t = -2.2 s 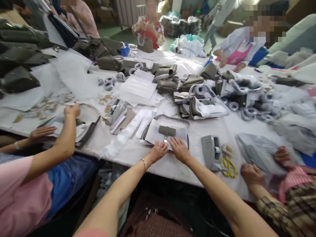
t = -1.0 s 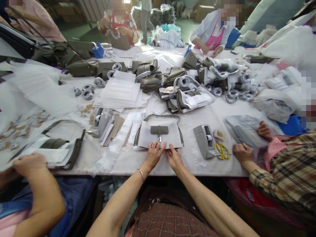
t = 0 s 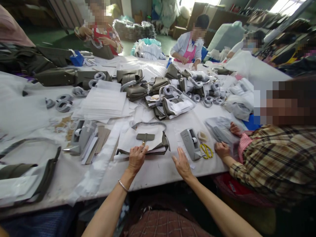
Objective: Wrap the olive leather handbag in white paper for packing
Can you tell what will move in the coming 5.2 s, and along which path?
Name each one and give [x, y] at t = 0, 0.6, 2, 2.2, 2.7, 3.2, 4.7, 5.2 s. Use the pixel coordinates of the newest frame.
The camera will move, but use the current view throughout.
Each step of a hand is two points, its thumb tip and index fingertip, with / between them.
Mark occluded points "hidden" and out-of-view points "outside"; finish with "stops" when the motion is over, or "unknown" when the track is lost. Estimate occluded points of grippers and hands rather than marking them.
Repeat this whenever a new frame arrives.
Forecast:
olive leather handbag with white sheet: [144, 140] [144, 141] [154, 146] stops
long translucent wrapping strip: hidden hidden [172, 185] [172, 185] [172, 185] [172, 185] [170, 144] [171, 149]
left hand: [143, 151]/[147, 146] [143, 152]/[147, 147] [156, 164]/[161, 158] [156, 163]/[162, 157] [157, 162]/[162, 155] [166, 164]/[162, 155] [170, 157]/[170, 149] [170, 156]/[169, 150]
right hand: [171, 156]/[174, 150] [168, 163]/[170, 152] [164, 127]/[163, 130] [171, 130]/[171, 130] [160, 133]/[160, 128] [161, 134]/[161, 133] [170, 146]/[167, 146] [168, 152]/[168, 155]

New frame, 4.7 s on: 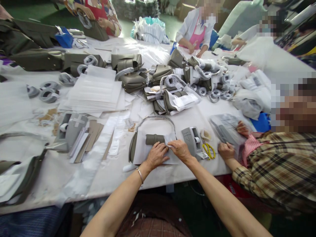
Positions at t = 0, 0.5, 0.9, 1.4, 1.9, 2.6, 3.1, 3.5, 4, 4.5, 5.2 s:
long translucent wrapping strip: [169, 143] [170, 148] [169, 149] [169, 150] [169, 151] [168, 152] [171, 174] [173, 173] [172, 171] [170, 153] [171, 150]
left hand: [169, 157]/[169, 149] [168, 156]/[169, 150] [166, 156]/[169, 150] [165, 154]/[169, 153] [167, 157]/[169, 158] [170, 165]/[170, 161] [170, 164]/[170, 162] [169, 167]/[169, 163] [168, 164]/[171, 161] [169, 161]/[166, 162] [168, 157]/[167, 159]
right hand: [169, 146]/[167, 145] [167, 153]/[167, 156] [169, 140]/[165, 140] [167, 138]/[165, 133] [166, 138]/[164, 137] [178, 186]/[179, 187] [173, 186]/[174, 190] [175, 184]/[175, 191] [173, 180]/[175, 189] [170, 152]/[169, 157] [173, 156]/[166, 145]

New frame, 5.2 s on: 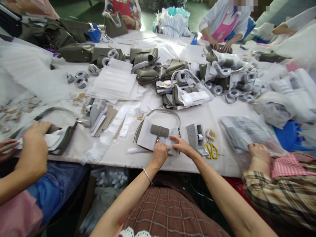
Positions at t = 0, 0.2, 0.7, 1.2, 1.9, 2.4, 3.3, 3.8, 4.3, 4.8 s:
left hand: [168, 148]/[168, 149] [168, 147]/[168, 148] [167, 146]/[166, 139] [170, 151]/[170, 151] [170, 154]/[172, 149] [167, 154]/[172, 149] [168, 154]/[172, 150] [169, 154]/[172, 149] [169, 154]/[172, 148] [165, 153]/[170, 149]
right hand: [173, 147]/[168, 137] [170, 149]/[166, 139] [169, 141]/[168, 142] [167, 140]/[170, 140] [208, 149]/[207, 149] unknown

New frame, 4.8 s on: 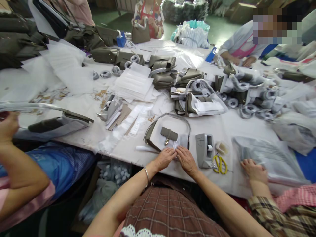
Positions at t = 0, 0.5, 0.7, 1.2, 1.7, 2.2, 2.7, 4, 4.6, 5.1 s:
long translucent wrapping strip: [145, 149] [148, 148] [151, 149] [154, 146] [149, 147] [148, 142] [149, 139] [152, 139] stops
left hand: [172, 157]/[177, 153] [143, 149]/[144, 143] [146, 150]/[147, 147] [150, 148]/[152, 145] [146, 148]/[145, 144] [147, 144]/[147, 137] [152, 142]/[151, 137] [150, 138]/[151, 138] [153, 141]/[153, 139] [154, 140]/[155, 135]
right hand: [178, 155]/[175, 150] [187, 151]/[185, 147] [184, 161]/[183, 149] [183, 160]/[181, 150] [170, 150]/[167, 139] [155, 145]/[153, 133] [156, 143]/[153, 134] [153, 144]/[152, 136] [155, 144]/[153, 135] [157, 144]/[155, 135]

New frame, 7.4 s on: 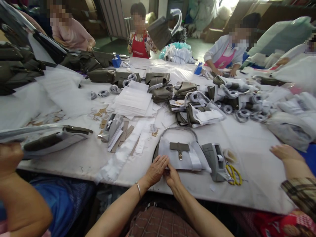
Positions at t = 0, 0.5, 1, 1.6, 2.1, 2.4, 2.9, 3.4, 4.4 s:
long translucent wrapping strip: [164, 154] [163, 151] [165, 149] [163, 151] [163, 150] [163, 150] [164, 150] [165, 149] [167, 146]
folded white paper rectangle: hidden hidden hidden hidden hidden hidden [168, 121] [173, 148] [177, 161]
left hand: [162, 168]/[169, 160] [164, 173]/[169, 162] [164, 175]/[169, 161] [167, 176]/[169, 160] [166, 171]/[169, 159] [163, 164]/[167, 162] [163, 163]/[167, 163] [161, 153]/[164, 156] [166, 158]/[169, 153]
right hand: [166, 161]/[167, 162] [162, 164]/[162, 164] [165, 132]/[164, 131] [169, 121]/[169, 122] [169, 125]/[171, 122] [164, 128]/[167, 123] [172, 121]/[170, 121] [190, 154]/[188, 151] [196, 157]/[197, 157]

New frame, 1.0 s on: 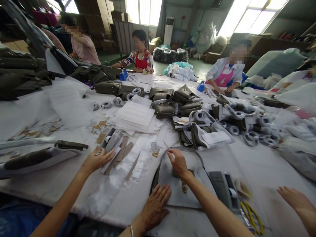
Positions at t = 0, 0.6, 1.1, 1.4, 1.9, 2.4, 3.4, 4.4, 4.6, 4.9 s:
folded white paper rectangle: hidden hidden hidden hidden [171, 140] [177, 175] [181, 192] [178, 193] [180, 193] [178, 195]
left hand: [165, 210]/[171, 191] [169, 213]/[172, 190] [168, 205]/[171, 189] [165, 195]/[169, 193] [165, 194]/[170, 193] [163, 181]/[166, 184] [169, 188]/[172, 181] [186, 186]/[184, 182] [188, 185]/[190, 183] [200, 210]/[197, 201]
right hand: [168, 154]/[167, 152] [173, 140]/[172, 140] [172, 146]/[174, 141] [166, 147]/[169, 142] [175, 141]/[174, 140] [198, 187]/[195, 181] [204, 188]/[205, 188] [200, 188]/[209, 191] [200, 192]/[206, 193] [198, 193]/[203, 193]

